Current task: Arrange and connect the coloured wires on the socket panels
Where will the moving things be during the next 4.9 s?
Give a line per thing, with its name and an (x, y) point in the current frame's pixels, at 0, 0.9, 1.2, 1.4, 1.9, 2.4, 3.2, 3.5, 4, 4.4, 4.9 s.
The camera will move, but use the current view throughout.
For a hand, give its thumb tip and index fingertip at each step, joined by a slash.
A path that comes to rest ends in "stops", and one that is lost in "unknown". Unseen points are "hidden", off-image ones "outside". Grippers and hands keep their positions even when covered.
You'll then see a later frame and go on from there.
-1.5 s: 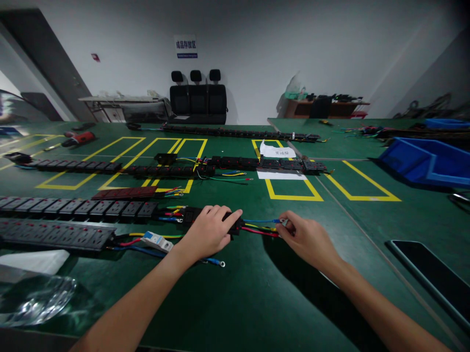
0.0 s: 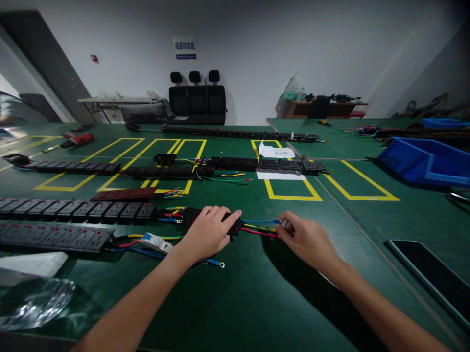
black socket module with blue, yellow and red wires: (217, 221) (217, 221) (217, 221) (217, 221) (217, 221) (216, 219) (220, 220) (216, 215) (213, 212) stops
left hand: (228, 234)/(241, 212) (228, 235)/(241, 213) (228, 234)/(241, 212) (228, 235)/(241, 212) (228, 235)/(241, 212) (226, 232)/(241, 209) (237, 230)/(254, 223) (230, 222)/(248, 212) (225, 219)/(238, 197) (224, 215)/(231, 192) (222, 215)/(229, 192)
right hand: (278, 225)/(279, 226) (277, 225)/(279, 226) (278, 224)/(278, 224) (276, 224)/(275, 224) (273, 232)/(268, 229) (281, 215)/(282, 223) (287, 212)/(282, 221) (287, 211)/(281, 218) (285, 213)/(283, 198) (282, 217)/(283, 218) (270, 230)/(270, 232)

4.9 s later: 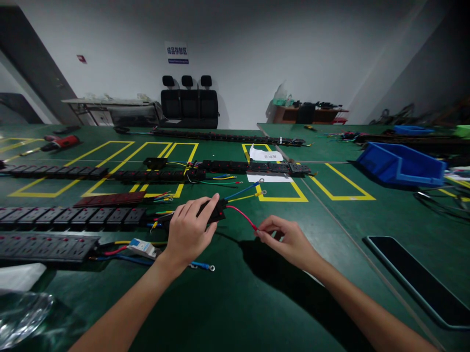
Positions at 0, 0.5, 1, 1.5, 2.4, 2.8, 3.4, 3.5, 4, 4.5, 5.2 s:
black socket module with blue, yellow and red wires: (200, 215) (201, 220) (204, 220) (203, 220) (207, 224) (207, 226) (207, 225) (207, 225) (208, 225) (206, 221) (203, 219)
left hand: (212, 218)/(218, 195) (214, 225)/(222, 201) (219, 228)/(230, 206) (216, 227)/(226, 203) (227, 233)/(238, 219) (228, 235)/(238, 221) (227, 236)/(238, 220) (228, 236)/(237, 220) (228, 236)/(238, 220) (224, 229)/(233, 212) (215, 220)/(222, 200)
right hand: (259, 232)/(258, 234) (270, 218)/(268, 199) (274, 212)/(268, 203) (283, 210)/(273, 203) (279, 205)/(264, 204) (278, 204)/(261, 205) (275, 208)/(262, 202) (275, 209)/(262, 202) (273, 209)/(262, 203) (274, 210)/(265, 201) (276, 210)/(274, 193)

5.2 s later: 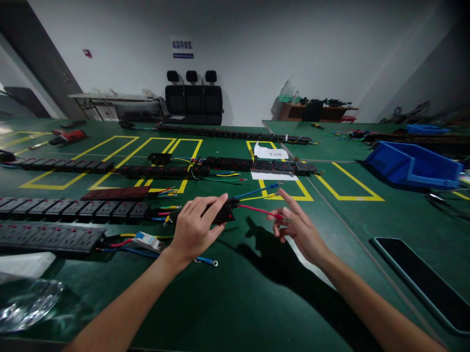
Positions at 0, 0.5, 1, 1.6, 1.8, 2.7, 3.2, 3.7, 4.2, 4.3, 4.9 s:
left hand: (219, 216)/(227, 196) (219, 215)/(226, 194) (220, 217)/(228, 195) (222, 218)/(229, 196) (223, 218)/(229, 195) (225, 223)/(231, 198) (224, 222)/(230, 199) (223, 222)/(229, 199) (219, 222)/(227, 197) (219, 224)/(227, 198) (220, 226)/(229, 201)
right hand: (282, 208)/(279, 190) (286, 207)/(277, 191) (280, 228)/(277, 188) (269, 243)/(276, 190) (268, 243)/(276, 190) (268, 248)/(275, 192) (267, 247)/(275, 192) (268, 243)/(276, 191) (274, 218)/(272, 194) stops

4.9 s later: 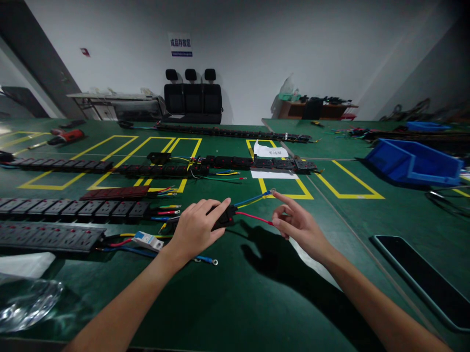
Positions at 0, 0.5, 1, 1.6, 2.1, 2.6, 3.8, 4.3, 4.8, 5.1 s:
left hand: (220, 225)/(229, 199) (220, 226)/(229, 200) (219, 225)/(229, 201) (219, 225)/(229, 201) (220, 226)/(228, 201) (222, 225)/(227, 199) (231, 236)/(227, 208) (230, 236)/(230, 211) (223, 232)/(227, 208) (220, 233)/(224, 210)
right hand: (273, 218)/(271, 192) (271, 219)/(270, 193) (271, 219)/(268, 194) (270, 221)/(268, 192) (268, 220)/(266, 201) (270, 218)/(267, 202) (275, 220)/(270, 212) (274, 222)/(270, 215) stops

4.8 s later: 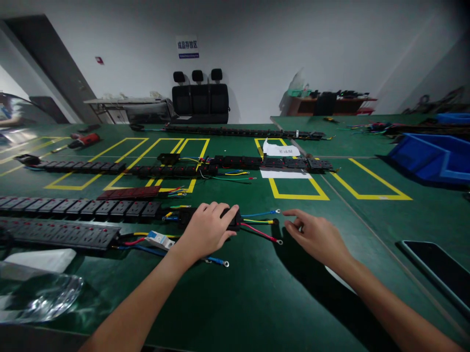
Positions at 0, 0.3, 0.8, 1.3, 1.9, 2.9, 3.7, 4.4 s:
right hand: (287, 222)/(282, 217) (286, 224)/(281, 219) (286, 224)/(281, 218) (284, 227)/(276, 215) (277, 241)/(264, 209) (281, 231)/(275, 218) stops

